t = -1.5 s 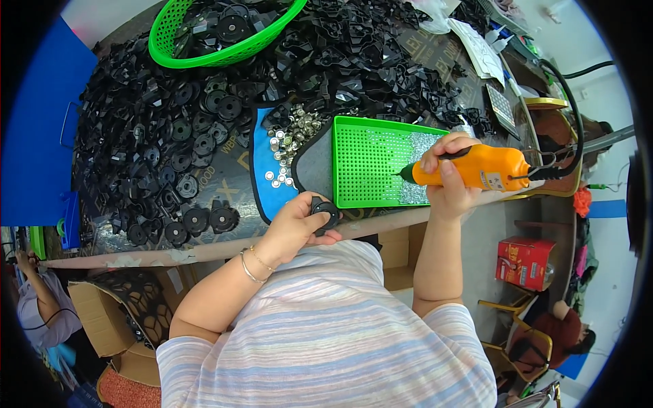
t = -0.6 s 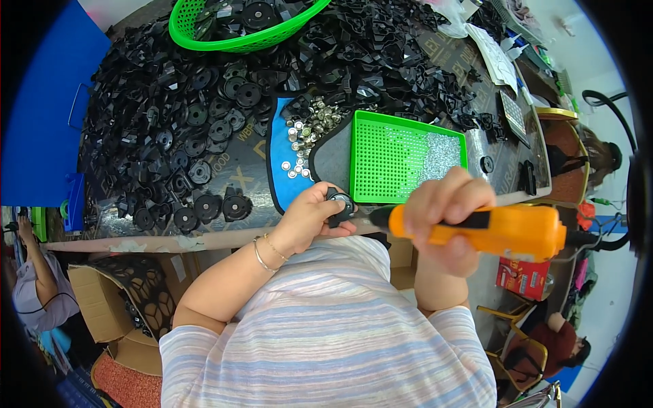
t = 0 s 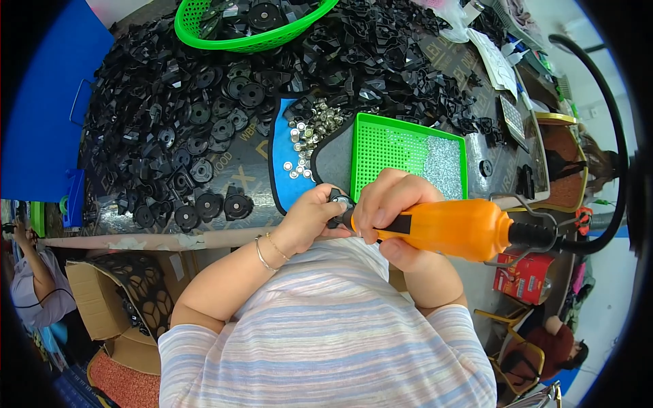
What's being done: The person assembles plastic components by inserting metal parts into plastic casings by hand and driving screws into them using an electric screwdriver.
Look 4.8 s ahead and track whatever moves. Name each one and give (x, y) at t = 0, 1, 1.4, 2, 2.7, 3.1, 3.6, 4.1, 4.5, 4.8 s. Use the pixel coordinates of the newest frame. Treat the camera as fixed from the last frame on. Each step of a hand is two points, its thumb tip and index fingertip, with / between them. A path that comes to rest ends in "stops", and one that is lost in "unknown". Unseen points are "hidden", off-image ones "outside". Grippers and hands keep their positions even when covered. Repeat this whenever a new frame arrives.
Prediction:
orange electric screwdriver: (439, 227) (502, 188) (491, 176) (492, 175) (494, 181) (467, 210) (448, 207) (492, 180) (489, 178) (502, 197)
round black plastic casing: (238, 206) (238, 204) (324, 210) (336, 206) stops
left hand: (344, 203)/(347, 199) (238, 209)/(227, 200) (324, 210)/(320, 196) (336, 206)/(335, 192) stops
right hand: (376, 250)/(385, 217) (491, 182)/(499, 165) (465, 163)/(477, 154) (466, 161)/(478, 153) (473, 167)/(482, 159) (428, 213)/(434, 188) (396, 222)/(403, 191) (465, 171)/(476, 158) (463, 170)/(474, 159) (489, 197)/(493, 173)

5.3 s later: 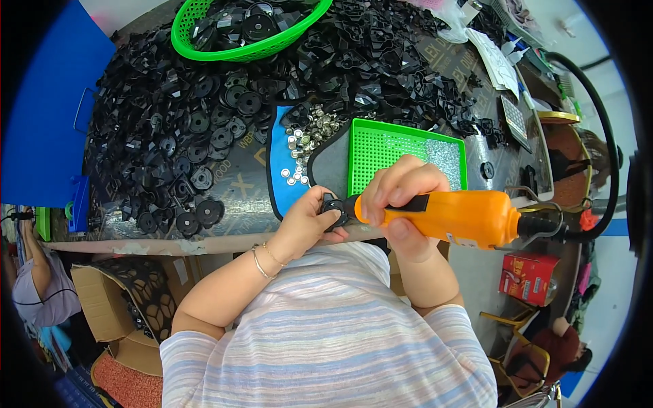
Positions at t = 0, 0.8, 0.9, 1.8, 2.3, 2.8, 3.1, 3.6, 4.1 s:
orange electric screwdriver: (439, 216) (430, 215) (430, 213) (491, 179) (489, 178) (465, 222) (426, 222) (467, 214) (480, 209)
round black plastic casing: (334, 210) (333, 211) (333, 211) (325, 210) (325, 209) (331, 208) (331, 210) (330, 206) (260, 14)
left hand: (339, 211)/(338, 201) (338, 211)/(337, 202) (338, 212)/(338, 202) (329, 210)/(334, 194) (330, 211)/(333, 193) (336, 227)/(338, 191) (336, 227)/(338, 193) (334, 223)/(334, 190) (211, 153)/(192, 112)
right hand: (379, 221)/(397, 198) (368, 228)/(380, 200) (367, 228)/(379, 200) (460, 167)/(473, 157) (460, 167)/(472, 158) (436, 235)/(441, 204) (370, 241)/(381, 211) (446, 250)/(442, 206) (482, 221)/(478, 188)

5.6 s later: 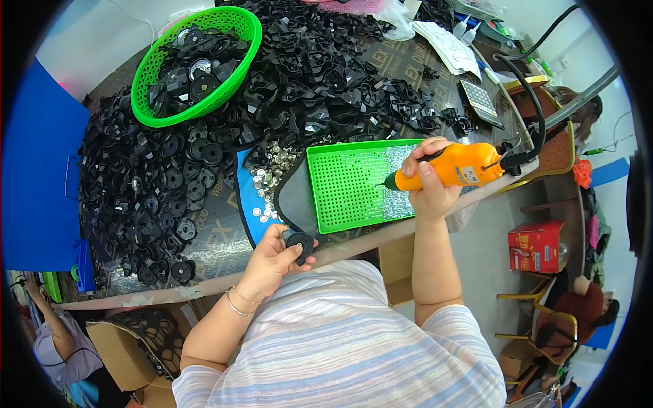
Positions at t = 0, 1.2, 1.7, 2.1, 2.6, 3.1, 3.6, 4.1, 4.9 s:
orange electric screwdriver: (449, 168) (384, 222) (403, 221) (451, 206) (466, 202) (441, 191) (404, 181) (419, 211) (411, 239)
round black plastic casing: (298, 246) (306, 239) (305, 239) (322, 246) (333, 238) (314, 237) (278, 243) (306, 249) (311, 245)
left hand: (300, 246)/(297, 230) (310, 238)/(310, 229) (310, 238)/(309, 227) (326, 257)/(336, 233) (335, 248)/(346, 222) (315, 244)/(320, 223) (279, 247)/(282, 229) (309, 258)/(317, 233) (307, 262)/(315, 235)
right hand: (418, 163)/(429, 152) (338, 238)/(344, 212) (377, 241)/(374, 207) (455, 217)/(445, 184) (466, 213)/(460, 180) (408, 197)/(417, 174) (360, 188)/(372, 165) (402, 225)/(403, 186) (382, 256)/(392, 216)

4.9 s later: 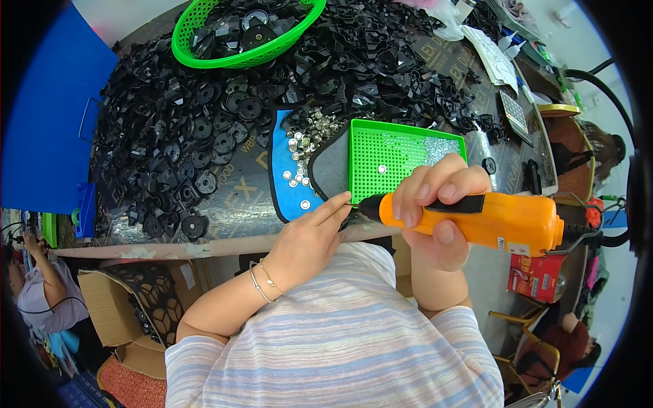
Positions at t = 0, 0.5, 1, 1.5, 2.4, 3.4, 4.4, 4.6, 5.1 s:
orange electric screwdriver: (469, 218) (464, 236) (450, 235) (446, 235) (419, 180) (450, 210) (459, 222) (460, 222) (455, 219)
round black plastic casing: (342, 218) (323, 214) (323, 217) (321, 217) (321, 224) (329, 233) stops
left hand: (332, 236)/(346, 209) (323, 216)/(331, 202) (326, 219)/(332, 204) (325, 218)/(330, 205) (322, 232)/(333, 215) (326, 247)/(338, 222) stops
right hand: (441, 230)/(453, 193) (447, 258)/(451, 213) (409, 252)/(425, 214) (388, 243)/(408, 215) (367, 193)/(377, 170) (394, 223)/(410, 196) (409, 240)/(423, 201) (412, 239)/(425, 202) (417, 236)/(428, 199)

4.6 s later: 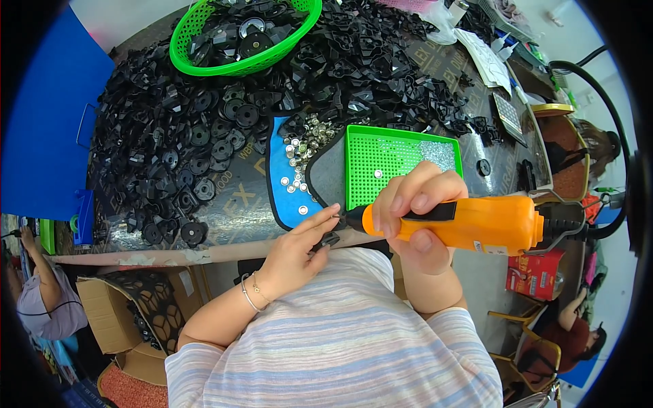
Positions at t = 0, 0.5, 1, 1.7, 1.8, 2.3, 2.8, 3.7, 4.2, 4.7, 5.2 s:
orange electric screwdriver: (454, 222) (449, 220) (431, 228) (464, 211) (482, 187) (481, 183) (486, 184) (419, 223) (402, 209) (450, 194) (464, 189)
round black plastic casing: (325, 241) (327, 238) (320, 230) (321, 228) (319, 227) (317, 219) (317, 213) (321, 214) (319, 211) (249, 21) hidden
left hand: (323, 249)/(336, 220) (324, 246)/(336, 223) (324, 233)/(331, 219) (324, 230)/(331, 220) (321, 229)/(326, 213) (320, 227)/(321, 201) (320, 231)/(320, 196) (327, 232)/(324, 197) (325, 230)/(323, 196) (269, 69)/(231, 6) (197, 234)/(174, 230)
right hand: (409, 240)/(420, 205) (413, 237)/(423, 202) (377, 244)/(392, 212) (435, 240)/(433, 198) (450, 194)/(457, 169) (450, 174)/(463, 163) (462, 177)/(472, 165) (363, 236)/(374, 209) (348, 237)/(355, 206) (442, 214)/(434, 182) (465, 201)/(458, 172)

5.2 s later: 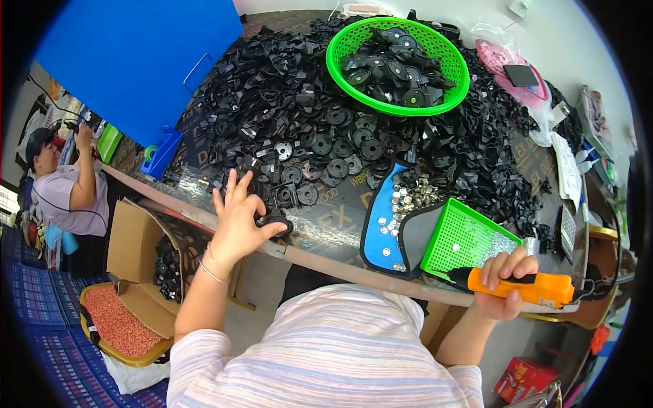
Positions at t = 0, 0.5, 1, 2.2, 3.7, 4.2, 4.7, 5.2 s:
orange electric screwdriver: (518, 286) (536, 282) (536, 273) (505, 308) (525, 287) (530, 297) (497, 299) (509, 296)
round black plastic casing: (273, 223) (326, 232) (402, 274) stops
left hand: (279, 227)/(260, 214) (327, 237)/(321, 221) (402, 278)/(411, 266) (405, 275)/(411, 266) (403, 277)/(409, 270) (405, 276)/(410, 271) stops
right hand: (515, 295)/(519, 271) (525, 265)/(538, 261) (519, 255)/(531, 252) (471, 304)/(491, 287) (507, 276)/(519, 267) (519, 293)/(526, 277) (457, 295)/(474, 279) (475, 308)/(486, 280)

